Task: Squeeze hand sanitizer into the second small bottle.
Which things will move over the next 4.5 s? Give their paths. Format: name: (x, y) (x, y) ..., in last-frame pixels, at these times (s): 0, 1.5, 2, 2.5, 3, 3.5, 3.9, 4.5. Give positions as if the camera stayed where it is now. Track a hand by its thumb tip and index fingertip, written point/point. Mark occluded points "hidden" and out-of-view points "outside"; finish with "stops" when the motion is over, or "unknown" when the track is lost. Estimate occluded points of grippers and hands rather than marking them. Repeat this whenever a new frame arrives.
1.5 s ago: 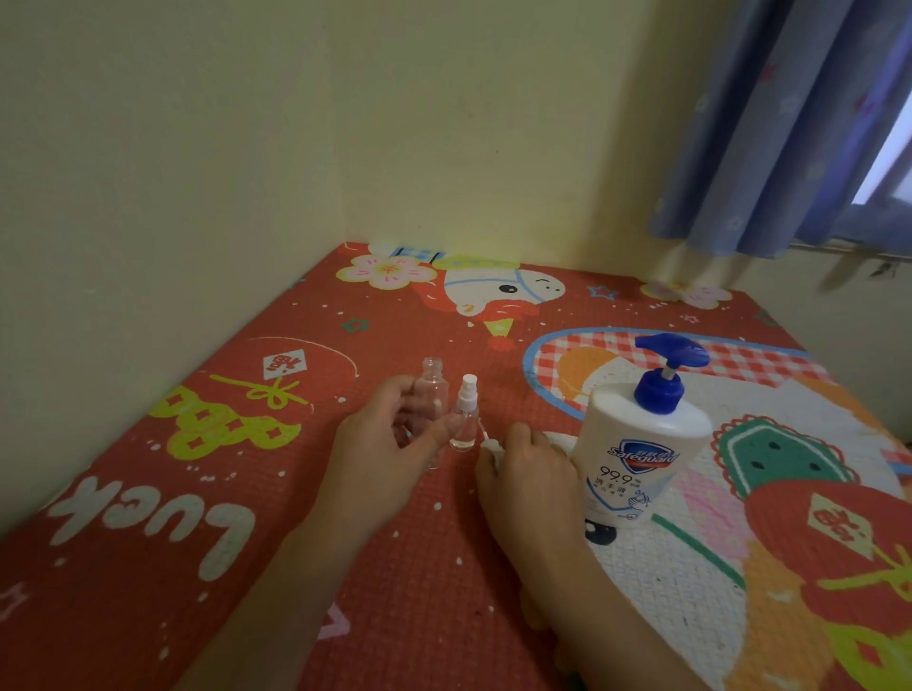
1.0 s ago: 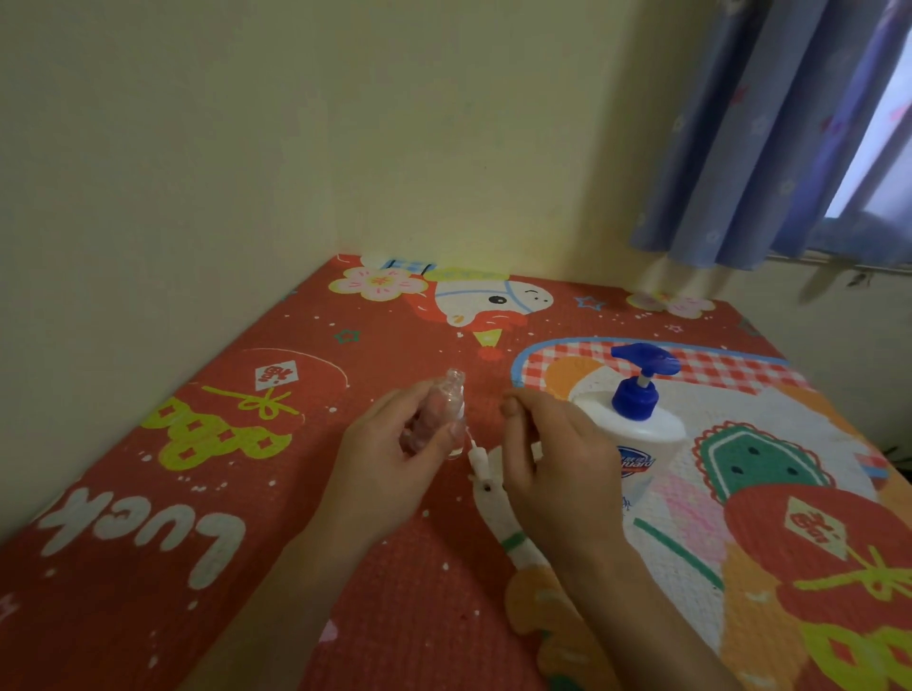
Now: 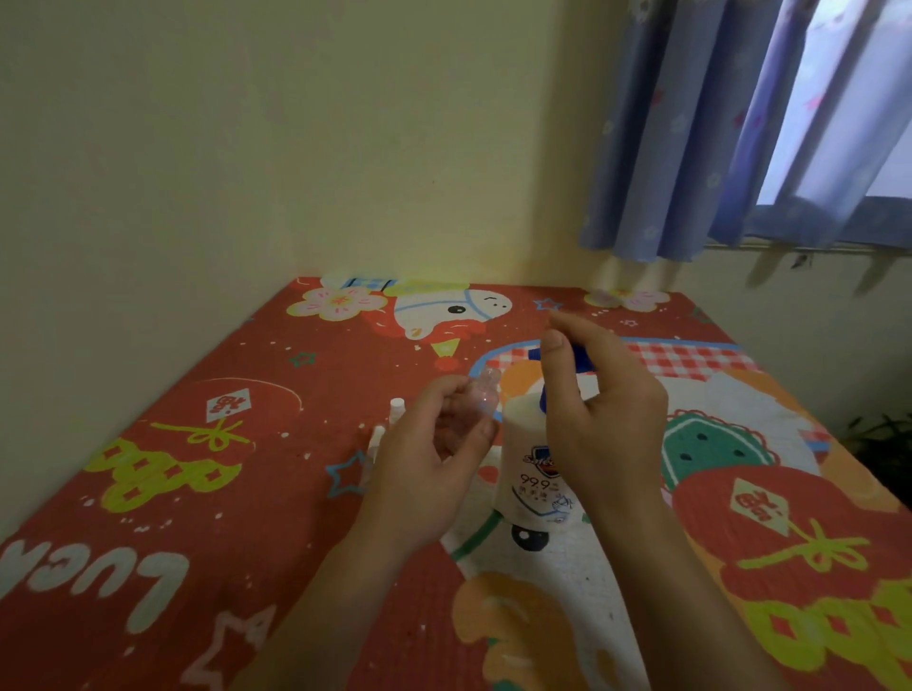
small clear plastic bottle: (469, 412) (482, 390) (487, 397) (485, 402) (489, 390) (491, 393) (489, 397) (488, 402)
left hand: (489, 421)/(486, 389) (503, 395)/(507, 364) (510, 408)/(513, 371) (506, 414)/(512, 382) (514, 404)/(518, 372) (513, 404)/(511, 368) (511, 409)/(509, 375) (511, 414)/(510, 384)
right hand: (556, 334)/(547, 317) (554, 344)/(533, 365) (556, 354)/(532, 371) (554, 361)/(532, 363) (551, 338)/(527, 374) (550, 335)/(534, 380) (547, 341)/(526, 387) (546, 345)/(526, 392)

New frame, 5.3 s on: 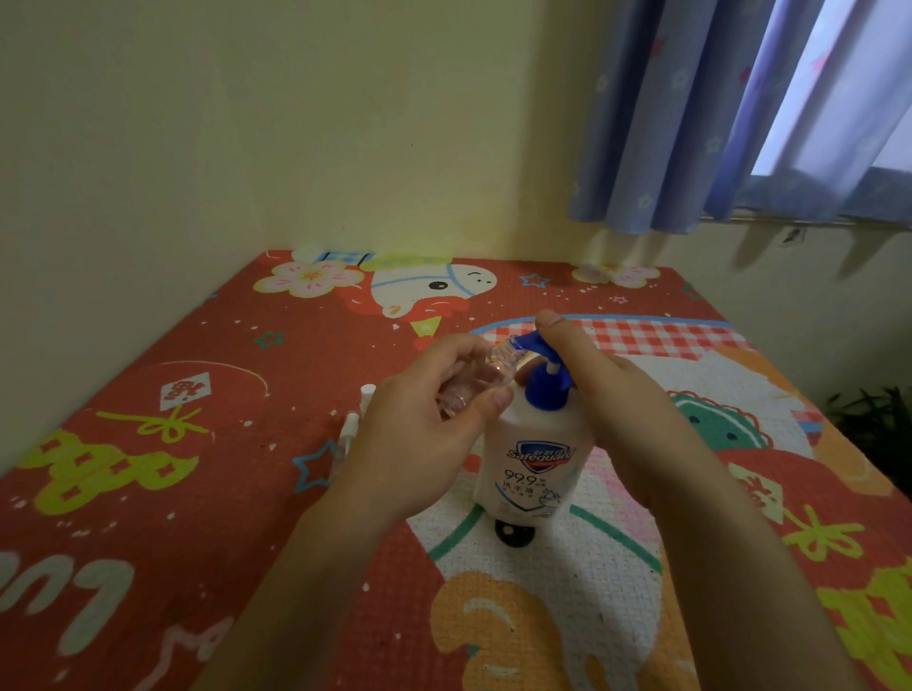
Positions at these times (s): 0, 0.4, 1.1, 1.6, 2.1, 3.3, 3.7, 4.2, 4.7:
right hand: (537, 312)/(511, 370) (535, 321)/(508, 370) (535, 328)/(513, 378) (531, 322)/(506, 375) (527, 311)/(502, 342) (536, 331)/(514, 374) (534, 320)/(505, 373) (529, 315)/(501, 366) (533, 324)/(508, 371)

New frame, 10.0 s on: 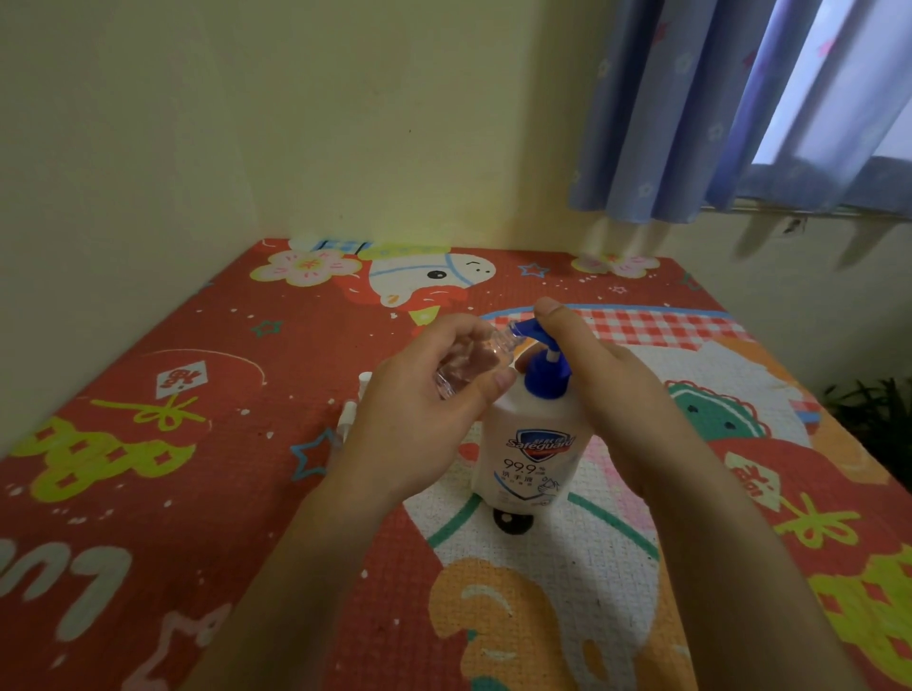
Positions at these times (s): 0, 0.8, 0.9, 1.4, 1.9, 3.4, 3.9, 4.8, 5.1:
left hand: (510, 369)/(502, 334) (507, 375)/(502, 344) (507, 376)/(505, 349) (505, 380)/(502, 355) (511, 372)/(504, 338) (511, 380)/(507, 349) (514, 373)/(511, 337) (507, 380)/(507, 348) (508, 382)/(509, 349)
right hand: (540, 302)/(517, 365) (536, 312)/(511, 360) (533, 314)/(508, 358) (528, 318)/(509, 365) (531, 302)/(507, 339) (530, 317)/(506, 364) (534, 305)/(506, 358) (531, 318)/(514, 363) (532, 319)/(514, 366)

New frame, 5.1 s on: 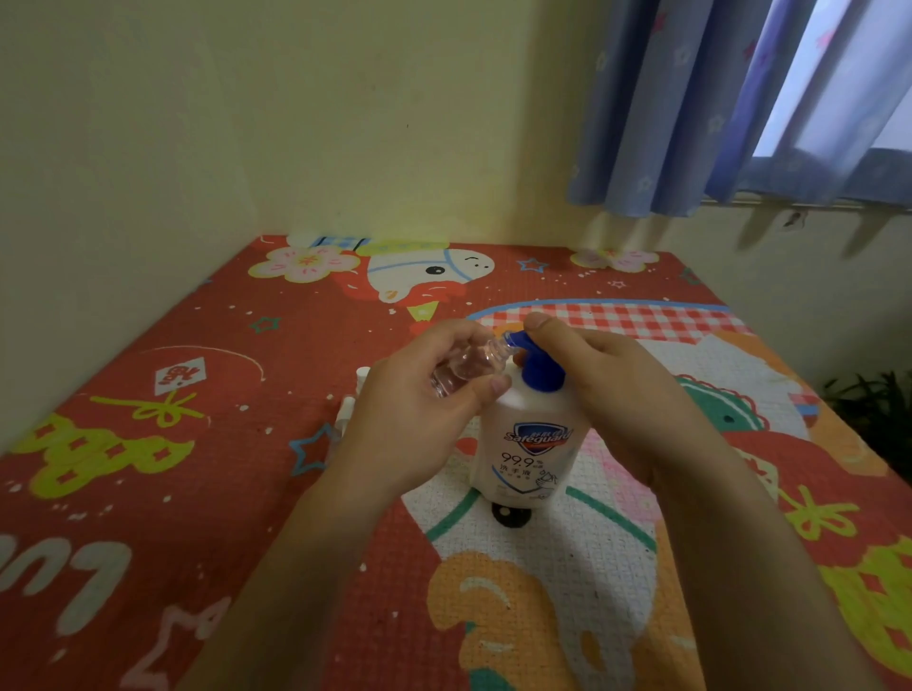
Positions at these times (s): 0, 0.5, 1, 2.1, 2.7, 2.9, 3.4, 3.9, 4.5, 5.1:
left hand: (505, 376)/(506, 342) (507, 363)/(499, 324) (506, 366)/(499, 327) (506, 362)/(502, 323) (507, 364)/(497, 327) (508, 369)/(499, 335) (506, 372)/(500, 336) (511, 361)/(504, 324) (510, 365)/(501, 332) (505, 372)/(499, 339)
right hand: (528, 312)/(511, 360) (534, 299)/(515, 353) (532, 304)/(508, 354) (533, 294)/(504, 359) (533, 302)/(508, 363) (529, 307)/(504, 354) (524, 310)/(505, 358) (529, 291)/(495, 343) (531, 303)/(506, 356) (527, 311)/(506, 357)

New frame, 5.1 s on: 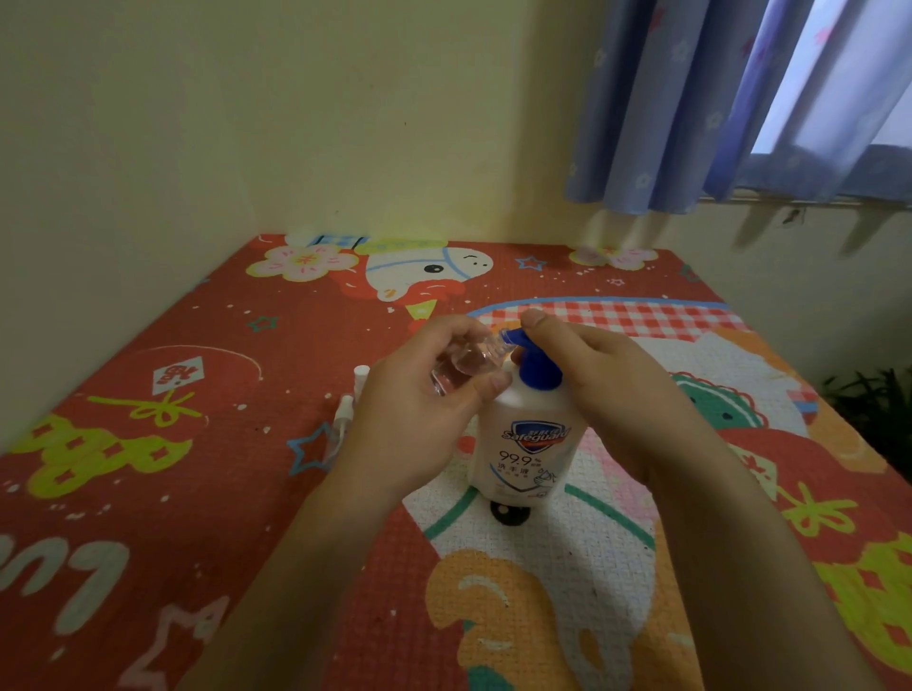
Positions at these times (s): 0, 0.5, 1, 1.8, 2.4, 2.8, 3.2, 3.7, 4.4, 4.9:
right hand: (524, 309)/(503, 355) (526, 295)/(493, 350) (531, 291)/(503, 356) (525, 304)/(500, 350) (528, 298)/(493, 347) (530, 293)/(503, 355) (530, 297)/(504, 356) (529, 307)/(502, 353) (528, 298)/(499, 359) (530, 293)/(505, 357)

